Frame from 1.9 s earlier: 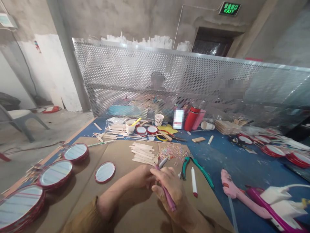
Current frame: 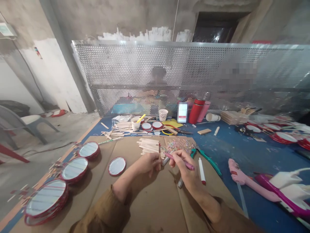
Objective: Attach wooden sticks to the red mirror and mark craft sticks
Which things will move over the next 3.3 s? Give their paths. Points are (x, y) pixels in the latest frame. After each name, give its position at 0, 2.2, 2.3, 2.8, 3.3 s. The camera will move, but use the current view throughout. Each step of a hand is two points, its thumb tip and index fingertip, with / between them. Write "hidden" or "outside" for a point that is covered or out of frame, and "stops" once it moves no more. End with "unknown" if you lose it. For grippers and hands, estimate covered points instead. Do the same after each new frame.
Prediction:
pink marker pen: (180, 161) (174, 165) stops
right hand: (174, 153)/(172, 160) (167, 160)/(165, 159) stops

